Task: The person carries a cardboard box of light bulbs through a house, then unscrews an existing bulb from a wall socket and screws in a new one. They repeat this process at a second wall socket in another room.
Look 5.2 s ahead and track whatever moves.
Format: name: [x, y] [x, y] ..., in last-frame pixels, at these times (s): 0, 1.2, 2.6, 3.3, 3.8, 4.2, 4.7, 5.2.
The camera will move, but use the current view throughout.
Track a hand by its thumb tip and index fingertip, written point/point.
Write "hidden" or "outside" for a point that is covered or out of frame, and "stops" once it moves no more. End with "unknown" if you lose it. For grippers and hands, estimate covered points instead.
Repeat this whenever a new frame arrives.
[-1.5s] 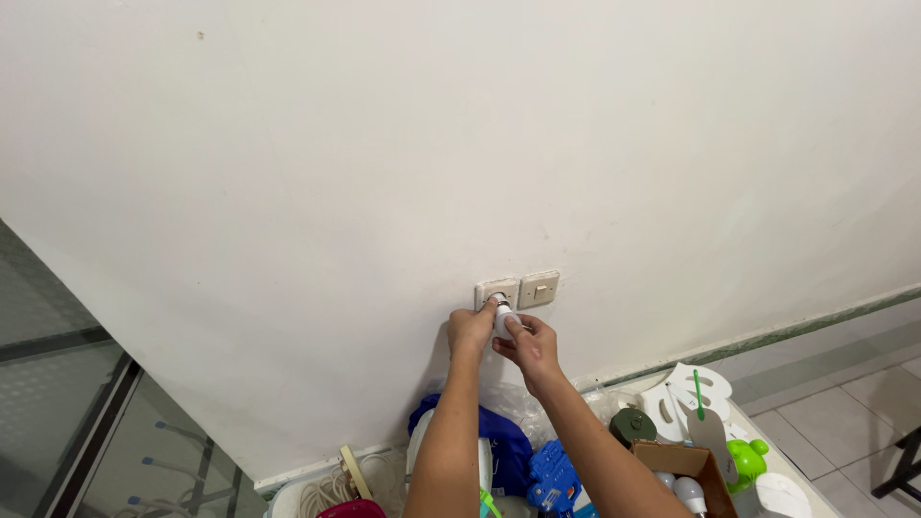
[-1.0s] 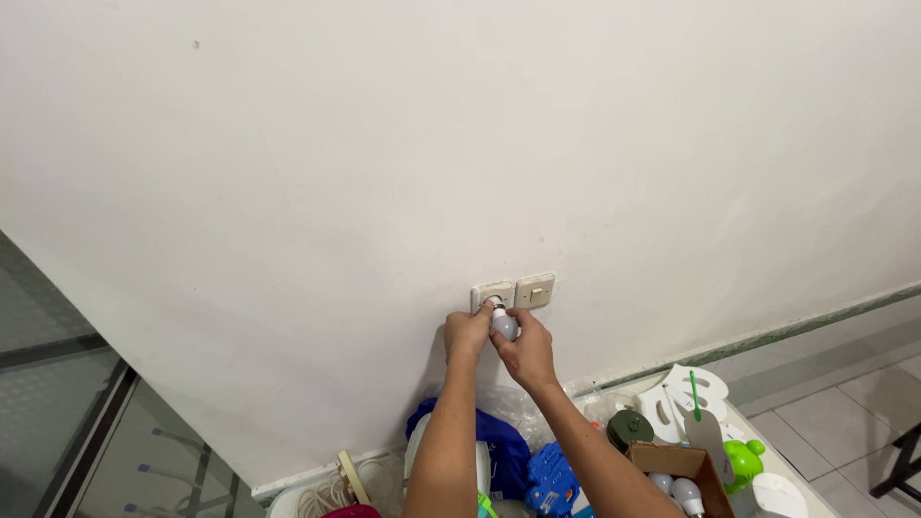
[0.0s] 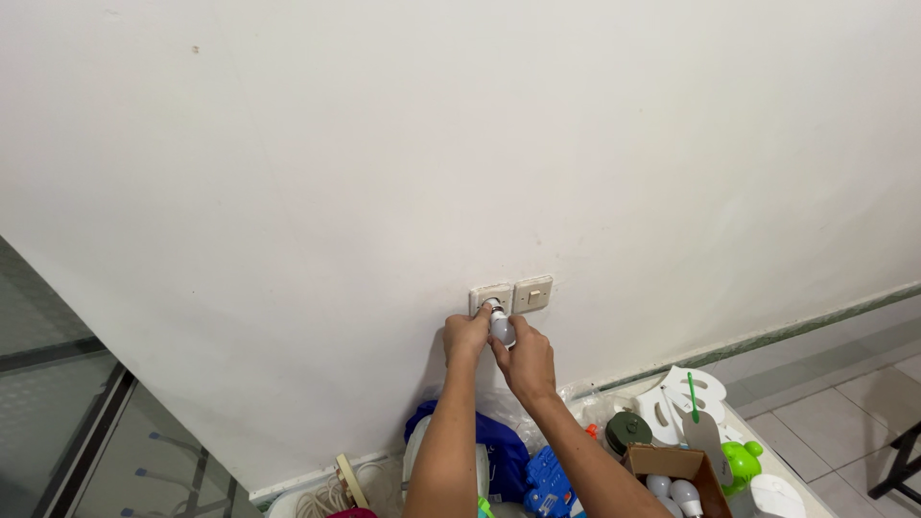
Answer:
left hand: [488, 305]/[487, 331] [489, 297]/[484, 321] [488, 290]/[481, 306] [483, 290]/[480, 307] [491, 290]/[485, 310] stops
right hand: [490, 338]/[509, 322] [496, 329]/[508, 309] [497, 317]/[499, 321] [489, 332]/[506, 307] [488, 318]/[510, 308] [508, 311]/[508, 312] [490, 326]/[503, 305] [504, 315]/[507, 314]

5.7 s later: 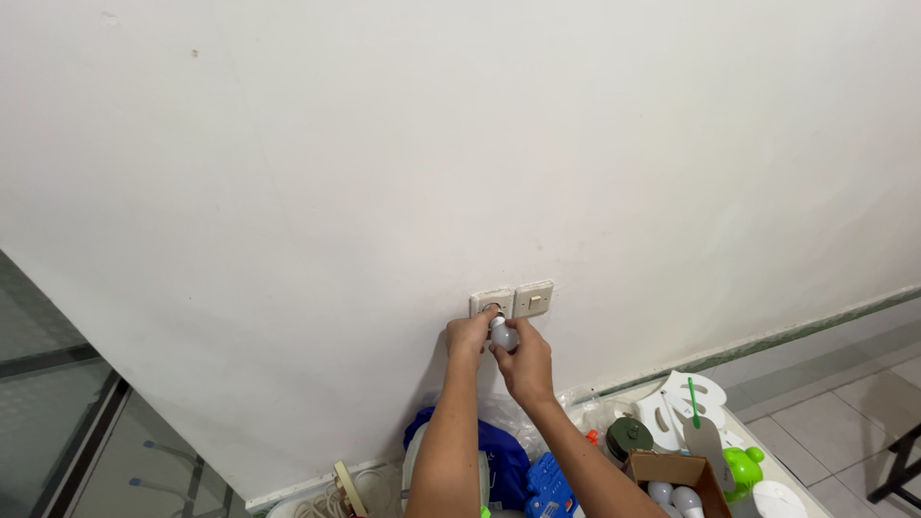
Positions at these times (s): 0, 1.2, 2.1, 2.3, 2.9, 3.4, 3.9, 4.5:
white LED light bulb: [502, 334] [500, 329] [508, 344] [519, 354] [544, 379] [551, 408] [539, 468] hidden
left hand: [494, 306]/[490, 325] [494, 306]/[490, 329] [477, 315]/[475, 328] [487, 354]/[473, 342] [537, 372]/[536, 378] [540, 402]/[543, 402] outside/[515, 472] outside/[511, 485]
right hand: [492, 345]/[507, 326] [499, 331]/[516, 321] [500, 357]/[508, 332] [514, 360]/[518, 336] [553, 353]/[548, 377] [550, 398]/[558, 390] [546, 480]/[542, 451] [526, 515]/[515, 488]

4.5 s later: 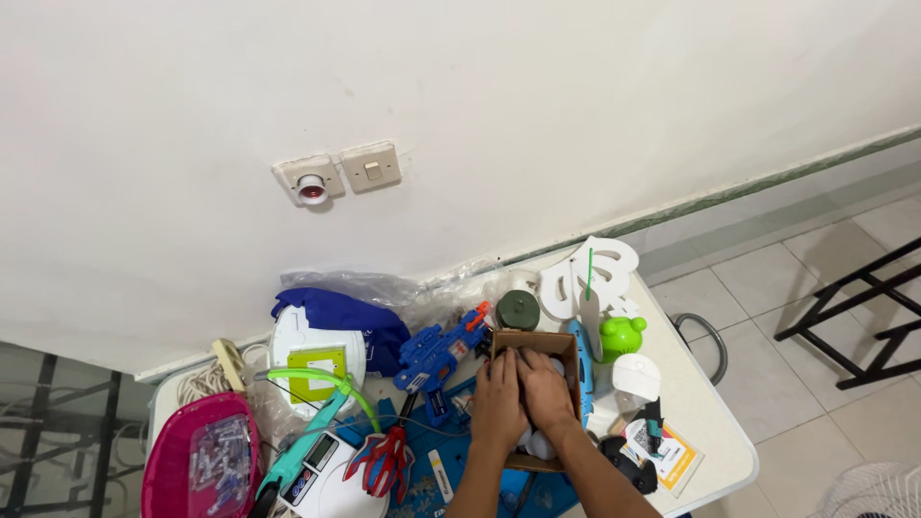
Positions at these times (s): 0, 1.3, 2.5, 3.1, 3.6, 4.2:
left hand: [516, 396]/[509, 352] [510, 394]/[519, 363] [520, 405]/[523, 371] [522, 393]/[521, 368] [520, 397]/[519, 365] [517, 386]/[515, 347]
right hand: [522, 378]/[513, 352] [551, 412]/[549, 411] [541, 423]/[527, 407] [538, 404]/[533, 398] [536, 424]/[521, 402] [527, 413]/[522, 396]

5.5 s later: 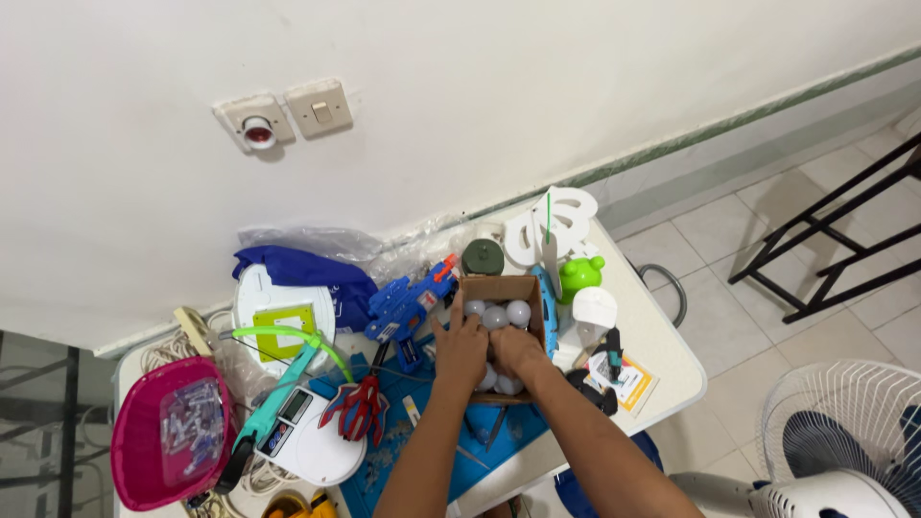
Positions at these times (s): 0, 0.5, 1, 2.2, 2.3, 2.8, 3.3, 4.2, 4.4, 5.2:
white LED light bulb: hidden hidden hidden hidden hidden hidden [530, 297] [540, 221] [540, 224] [553, 224]
left hand: [477, 340]/[480, 333] [472, 343]/[481, 326] [471, 346]/[479, 327] [472, 342]/[479, 328] [473, 344]/[480, 325] [490, 331]/[488, 311] [513, 312]/[507, 291] [512, 251]/[518, 240] [508, 254]/[517, 245] [521, 251]/[527, 243]
right hand: [501, 368]/[499, 354] [495, 360]/[492, 352] [508, 371]/[502, 353] [509, 358]/[505, 347] [507, 355]/[502, 347] [503, 316]/[502, 317] [514, 277]/[514, 287] [569, 205]/[542, 197] [574, 210]/[544, 199] [593, 210]/[557, 201]

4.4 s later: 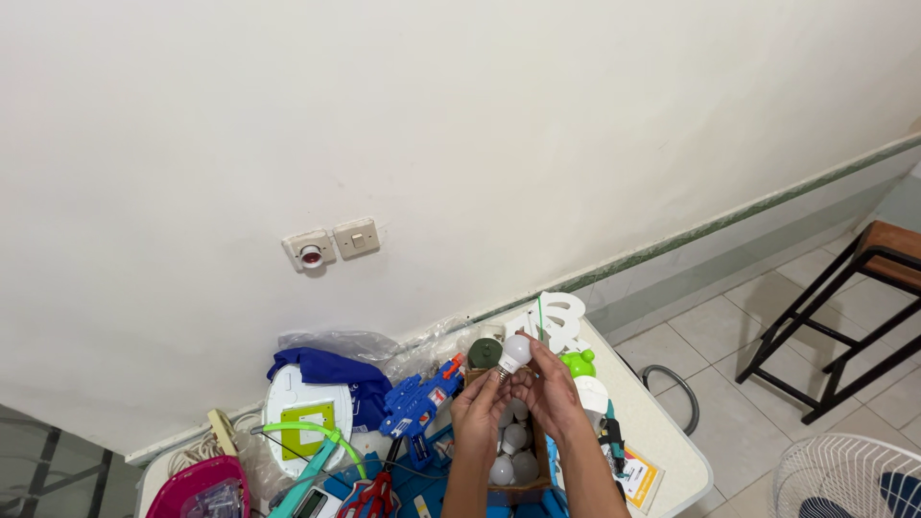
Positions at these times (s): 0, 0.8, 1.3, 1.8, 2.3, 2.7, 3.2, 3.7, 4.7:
white LED light bulb: [514, 354] [524, 354] [523, 357] [527, 360] [526, 360] [516, 364] [514, 355] [507, 353] [500, 333]
left hand: [491, 377]/[499, 370] [501, 375]/[507, 369] [502, 379]/[510, 372] [506, 380]/[512, 375] [504, 377]/[507, 371] [497, 352]/[494, 347] [499, 327]/[511, 321] [491, 325]/[506, 322] [454, 318]/[470, 320]
right hand: [534, 344]/[515, 336] [548, 344]/[525, 337] [547, 344]/[524, 343] [546, 346]/[528, 346] [546, 351]/[527, 342] [535, 362]/[523, 356] [535, 357]/[520, 350] [526, 360]/[521, 348] [516, 338]/[512, 331]

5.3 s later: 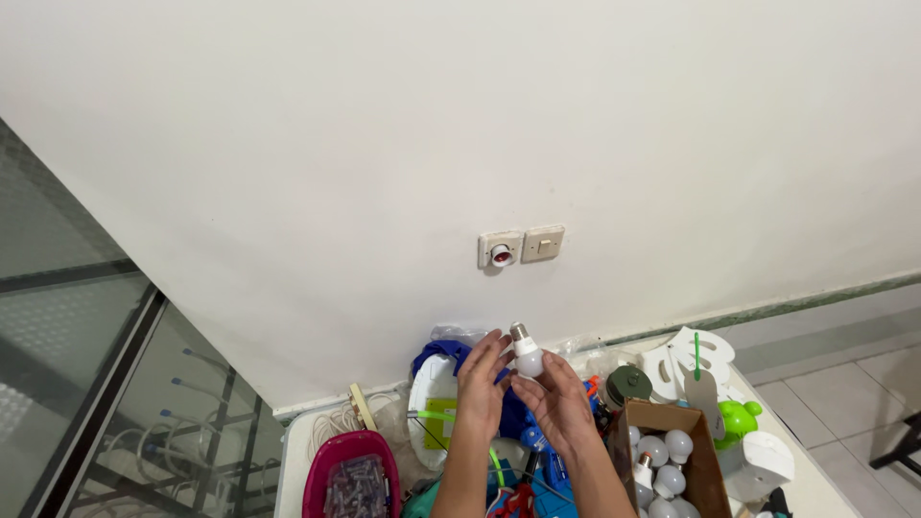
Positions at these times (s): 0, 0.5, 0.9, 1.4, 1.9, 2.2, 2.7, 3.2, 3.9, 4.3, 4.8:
white LED light bulb: [527, 353] [519, 325] [507, 308] [507, 303] [506, 300] [506, 299] [508, 302] [504, 303] [506, 305] [506, 305] [502, 297]
left hand: [492, 345]/[500, 335] [507, 316]/[515, 311] [494, 306]/[511, 311] [494, 300]/[510, 305] [492, 295]/[509, 300] [491, 294]/[508, 301] [495, 295]/[504, 298] [491, 290]/[501, 293] [491, 283]/[494, 292] [491, 282]/[492, 290] [486, 275]/[487, 283]
right hand: [549, 356]/[537, 352] [517, 337]/[529, 323] [502, 323]/[522, 304] [502, 314]/[519, 296] [500, 310]/[518, 293] [499, 308]/[519, 294] [512, 302]/[512, 303] [498, 319]/[509, 287] [497, 311]/[516, 294] [497, 310]/[512, 294] [495, 309]/[508, 291]

